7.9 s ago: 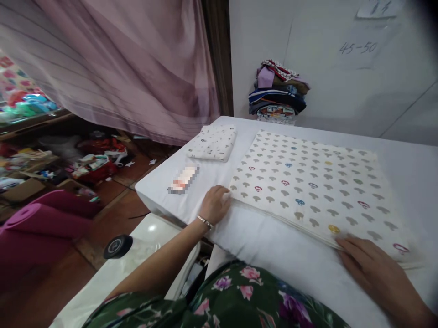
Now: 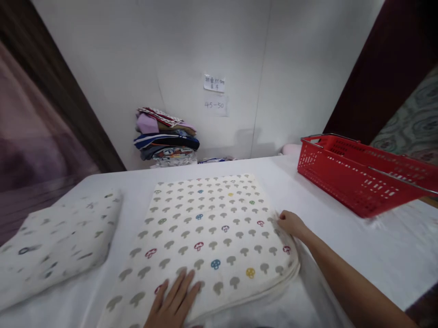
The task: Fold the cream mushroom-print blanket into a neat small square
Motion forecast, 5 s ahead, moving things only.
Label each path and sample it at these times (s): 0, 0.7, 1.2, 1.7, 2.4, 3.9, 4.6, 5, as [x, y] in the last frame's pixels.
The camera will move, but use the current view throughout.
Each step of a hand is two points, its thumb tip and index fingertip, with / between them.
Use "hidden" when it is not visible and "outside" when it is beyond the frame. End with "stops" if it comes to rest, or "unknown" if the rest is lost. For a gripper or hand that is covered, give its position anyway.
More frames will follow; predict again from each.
cream mushroom-print blanket: [209, 230] [214, 230] [215, 232] [215, 230] [215, 228] [216, 231] [215, 237] [218, 238]
left hand: [195, 319]/[204, 287] [187, 286]/[190, 257] [168, 227]/[165, 218] [181, 191]/[172, 186] [174, 188]/[165, 185] [160, 245]/[159, 228] outside outside
right hand: [281, 222]/[281, 222] [273, 216]/[269, 208] [253, 215]/[253, 203] [232, 181]/[237, 176] [238, 180]/[242, 175] [258, 213]/[256, 203] [305, 271]/[291, 257] [293, 278]/[281, 272]

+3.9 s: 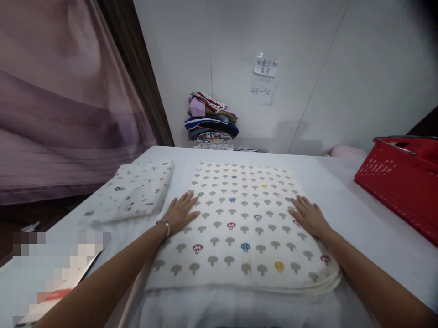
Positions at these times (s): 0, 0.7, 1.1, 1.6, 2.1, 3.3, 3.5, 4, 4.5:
cream mushroom-print blanket: [245, 214] [248, 219] [250, 221] [249, 220] [249, 220] [246, 219] [247, 218] [247, 236] [254, 257]
left hand: [197, 211]/[197, 197] [162, 293]/[171, 271] [175, 294]/[185, 277] [211, 295]/[219, 277] [252, 296]/[254, 270] [169, 281]/[186, 269] [149, 281]/[169, 265] [134, 323]/[143, 320] [138, 265]/[154, 246]
right hand: [292, 211]/[291, 199] [346, 291]/[331, 269] [328, 290]/[313, 278] [324, 286]/[309, 272] [279, 278]/[272, 269] [325, 283]/[305, 268] [335, 274]/[318, 259] [367, 317]/[350, 300] [400, 289]/[387, 270]

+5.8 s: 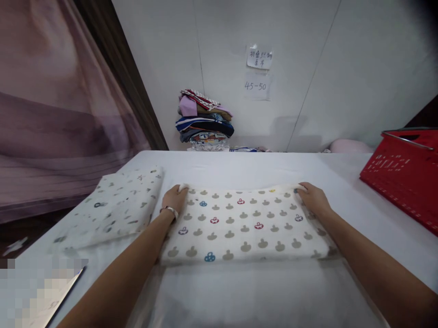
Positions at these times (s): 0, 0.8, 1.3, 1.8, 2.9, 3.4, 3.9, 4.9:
cream mushroom-print blanket: [245, 221] [243, 223] [248, 226] [246, 225] [244, 221] [243, 220] [241, 244] [242, 240]
left hand: [186, 189]/[185, 193] [182, 200]/[179, 196] [167, 231]/[166, 226] [162, 249]/[160, 243] [178, 227]/[173, 220] unknown
right hand: [299, 190]/[297, 186] [283, 207]/[281, 196] [289, 221]/[286, 207] [280, 237]/[274, 219] [336, 236]/[337, 246] [332, 236]/[333, 241] [346, 270]/[346, 270] [315, 224]/[310, 213]

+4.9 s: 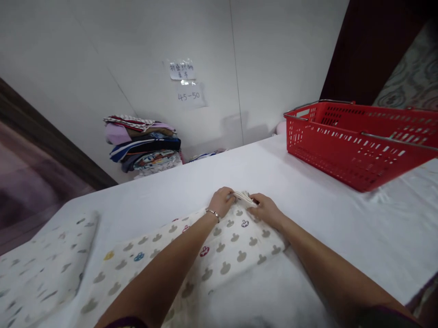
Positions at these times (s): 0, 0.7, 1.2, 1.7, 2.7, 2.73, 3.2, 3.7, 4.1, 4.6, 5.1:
cream mushroom-print blanket: [188, 255] [189, 253] [189, 251] [191, 255] [204, 254] [204, 253] [205, 254] [205, 255] [207, 254] [206, 254] [199, 258]
left hand: [233, 197]/[235, 194] [244, 195]/[242, 197] [244, 195]/[246, 195] [246, 195]/[245, 194] [158, 237]/[156, 235] [157, 237]/[155, 235] [143, 249]/[140, 243] [128, 246]/[125, 244] [122, 250]/[122, 250] [124, 258]/[119, 255] [107, 247]/[108, 243]
right hand: [251, 209]/[247, 202] [252, 193]/[251, 190] [252, 193]/[250, 190] [249, 196]/[250, 187] [250, 199]/[254, 191] [250, 199]/[254, 191] [241, 197]/[247, 193] [241, 199]/[246, 197] [244, 196]/[248, 195] [244, 198]/[246, 196] [245, 201]/[245, 197]

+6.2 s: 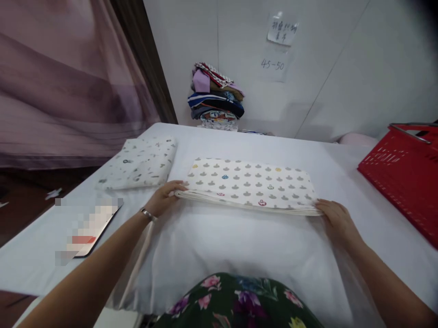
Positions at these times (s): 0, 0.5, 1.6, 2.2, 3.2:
left hand: [184, 195]/[185, 192] [180, 207]/[187, 202] [226, 203]/[227, 204] [223, 207]/[232, 209] [233, 208]/[234, 208]
right hand: [322, 215]/[314, 208] [320, 221]/[310, 212] [274, 210]/[269, 207] [275, 214]/[269, 214] [275, 215]/[271, 216]

